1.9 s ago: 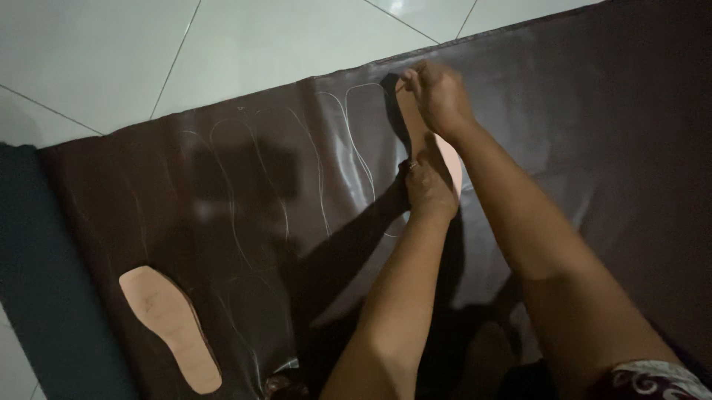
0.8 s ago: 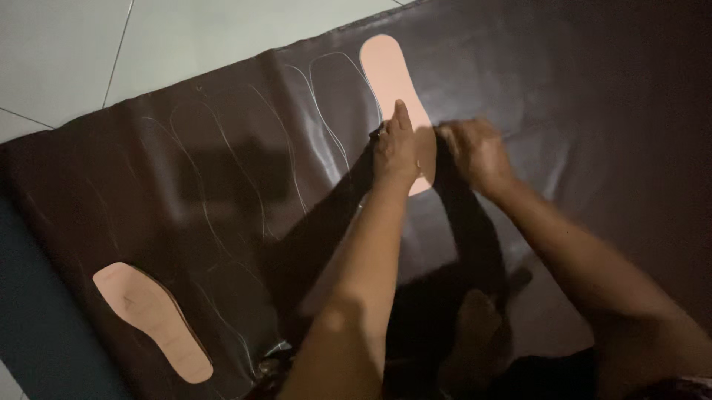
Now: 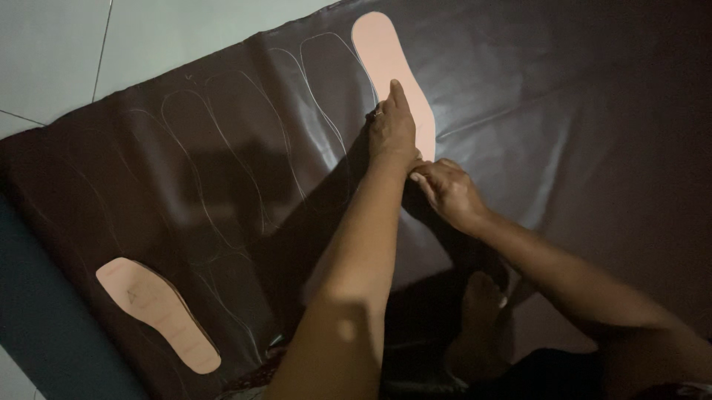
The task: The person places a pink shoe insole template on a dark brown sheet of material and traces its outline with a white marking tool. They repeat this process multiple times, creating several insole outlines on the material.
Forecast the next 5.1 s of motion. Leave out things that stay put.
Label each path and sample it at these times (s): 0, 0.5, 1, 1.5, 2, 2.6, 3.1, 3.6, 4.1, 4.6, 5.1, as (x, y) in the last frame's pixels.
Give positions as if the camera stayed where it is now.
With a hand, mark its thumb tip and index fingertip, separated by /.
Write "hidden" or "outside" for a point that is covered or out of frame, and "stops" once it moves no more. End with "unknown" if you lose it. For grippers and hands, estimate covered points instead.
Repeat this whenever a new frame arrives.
pink insole template: (398, 89) (401, 90) (408, 90) (434, 40) (412, 81) (428, 77) (438, 79) stops
thin yellow marking pen: (438, 150) (446, 131) (449, 102) (482, 15) (462, 95) hidden hidden hidden hidden hidden hidden
left hand: (411, 142)/(390, 80) (407, 130)/(394, 79) (414, 173)/(404, 145) (365, 185)/(357, 147) (365, 222)/(342, 196) (424, 138)/(412, 103) (424, 129)/(408, 80) (428, 131)/(415, 83) (429, 132)/(414, 82) (435, 139)/(415, 83) (432, 140)/(414, 83)
right hand: (415, 179)/(414, 171) (454, 124)/(455, 131) (427, 116)/(440, 109) (484, 29)/(475, 17) (447, 120)/(455, 73) (446, 117)/(444, 52) (454, 124)/(448, 48) (456, 121)/(449, 44) stops

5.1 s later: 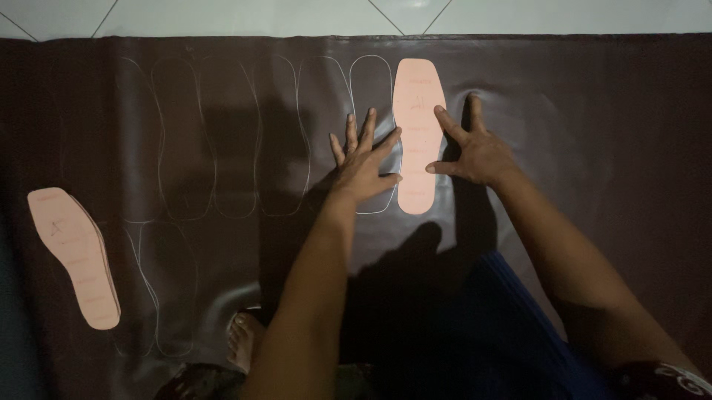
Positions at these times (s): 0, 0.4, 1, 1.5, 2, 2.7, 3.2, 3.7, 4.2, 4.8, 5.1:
thin yellow marking pen: hidden hidden (470, 114) (402, 198) (400, 197) (394, 83) (408, 50) (441, 72) (427, 213) (412, 209) (411, 211)
left hand: (399, 185)/(400, 132) (400, 190)/(400, 131) (426, 181)/(425, 160) (420, 183)/(428, 156) (429, 189)/(430, 157) (423, 198)/(415, 153) (414, 197)/(412, 128) (409, 157)/(412, 118) (403, 177)/(411, 118) (407, 156)/(414, 109) (404, 181)/(412, 116)
right hand: (426, 175)/(438, 108) (425, 175)/(439, 107) (474, 105)/(468, 109) (406, 204)/(409, 203) (404, 204)/(408, 203) (396, 79)/(402, 77) (414, 43)/(415, 49) (454, 75)/(451, 71) (432, 225)/(431, 221) (418, 211)/(413, 206) (417, 215)/(413, 209)

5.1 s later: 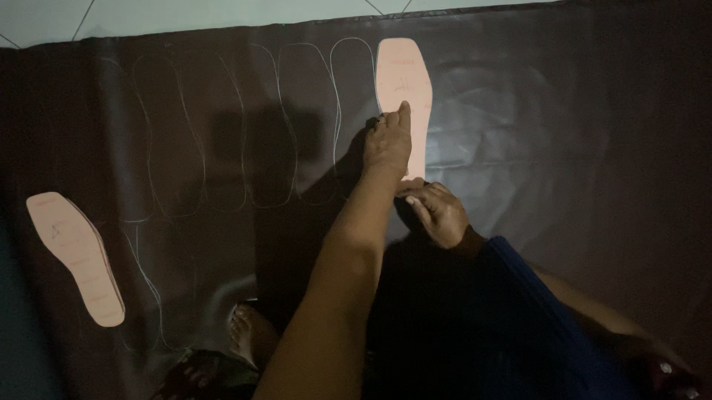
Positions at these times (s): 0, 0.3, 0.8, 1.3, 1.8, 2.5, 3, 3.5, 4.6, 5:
pink insole template: (406, 109) (406, 111) (402, 115) (508, 158) (457, 130) (446, 121) (448, 121) (447, 120) stops
thin yellow marking pen: (402, 197) (407, 200) (441, 158) (491, 162) hidden hidden hidden hidden hidden hidden
left hand: (395, 167)/(400, 101) (400, 170)/(401, 103) (405, 164)/(380, 113) (451, 145)/(462, 140) (410, 148)/(408, 110) (425, 155)/(429, 105) (427, 156)/(432, 104) (427, 156)/(431, 104) (448, 157)/(449, 146) (462, 173)/(455, 158)
right hand: (408, 200)/(404, 195) (416, 200)/(415, 195) (441, 165)/(436, 162) (511, 124)/(469, 152) (467, 158)/(484, 109) (454, 157)/(464, 106) (455, 156)/(468, 106) (455, 156)/(467, 106) (460, 155)/(467, 105) (452, 154)/(449, 153)

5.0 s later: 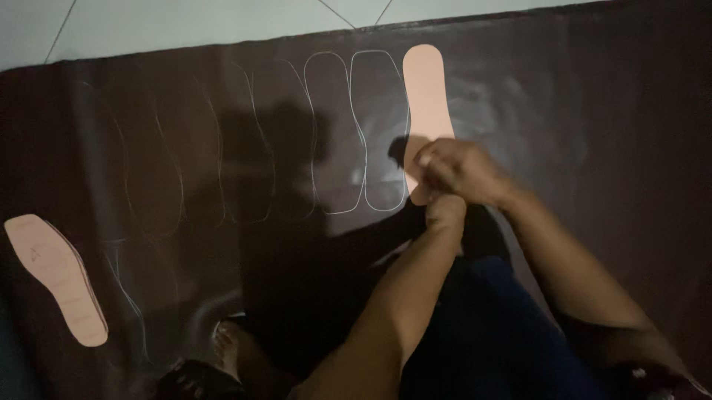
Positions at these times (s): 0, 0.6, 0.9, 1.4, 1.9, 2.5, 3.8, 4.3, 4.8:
pink insole template: (429, 122) (430, 123) (429, 118) (431, 119) (430, 118) (426, 123) (428, 123) (424, 128) (506, 150)
thin yellow marking pen: hidden (409, 199) (409, 147) (408, 56) (425, 38) (456, 147) (457, 195) (452, 175) (543, 143)
left hand: (446, 179)/(438, 164) (432, 189)/(447, 160) (433, 198)/(436, 170) (441, 158)/(424, 123) (435, 183)/(423, 117) (421, 181)/(421, 116) (421, 182)/(422, 114) (414, 159)/(382, 122) (467, 134)/(497, 123)
right hand: (432, 162)/(430, 161) (413, 199)/(415, 196) (410, 157)/(415, 157) (412, 42)/(421, 48) (431, 21)/(432, 29) (461, 156)/(461, 150) (466, 201)/(467, 197) (446, 177)/(439, 177) (530, 137)/(511, 143)

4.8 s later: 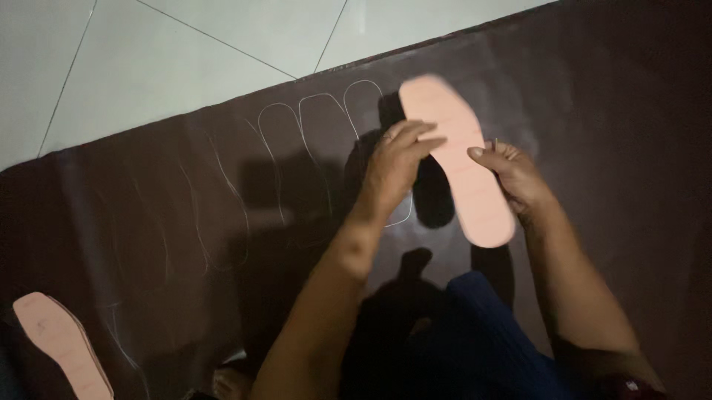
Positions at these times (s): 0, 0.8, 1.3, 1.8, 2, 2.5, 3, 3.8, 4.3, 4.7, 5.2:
pink insole template: (458, 159) (421, 142) stops
thin yellow marking pen: (494, 146) hidden hidden hidden hidden hidden hidden (421, 201) (415, 179) (390, 114) (398, 65)
left hand: (416, 151)/(440, 137) (402, 156)/(393, 118) (403, 155)/(392, 118) (414, 169)/(392, 115) (415, 173)/(391, 117) (414, 173)/(391, 117) (408, 165)/(409, 134) (460, 213)/(457, 184) (450, 229)/(452, 201) (441, 172)/(422, 154) (443, 186)/(418, 148)
right hand: (478, 142)/(467, 150) (422, 175)/(437, 134) (421, 172)/(437, 133) (421, 173)/(437, 134) (422, 173)/(437, 135) (421, 174)/(437, 134) (423, 175)/(438, 137) (421, 193)/(428, 194) (415, 180)/(423, 177) (391, 106)/(396, 105) (401, 55)/(400, 64)

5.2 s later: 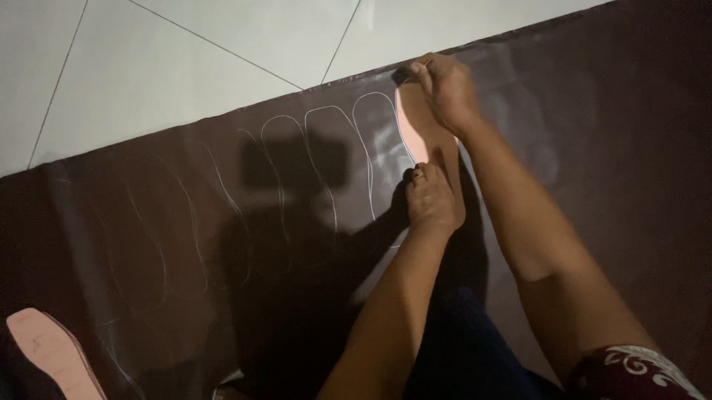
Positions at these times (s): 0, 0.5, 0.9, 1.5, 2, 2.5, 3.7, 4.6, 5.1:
pink insole template: (431, 149) (428, 152) (425, 148) (425, 145) (423, 146) (423, 147) (451, 28) (475, 128) (458, 139)
thin yellow marking pen: (411, 73) (445, 90) (454, 203) (440, 222) (442, 225) (463, 202) (491, 41) (500, 147) hidden
left hand: (451, 197)/(427, 157) (441, 216)/(426, 150) (436, 208)/(421, 143) (438, 208)/(422, 141) (439, 211)/(421, 142) (439, 210)/(420, 142) (432, 185)/(408, 151) (408, 193)/(408, 165) (429, 186)/(410, 145)
right hand: (414, 64)/(413, 71) (458, 82)/(457, 86) (458, 211)/(461, 205) (446, 220)/(441, 219) (450, 226)/(448, 222) (478, 202)/(476, 202) (493, 51)/(499, 34) (476, 170)/(497, 124) (464, 182)/(467, 117)

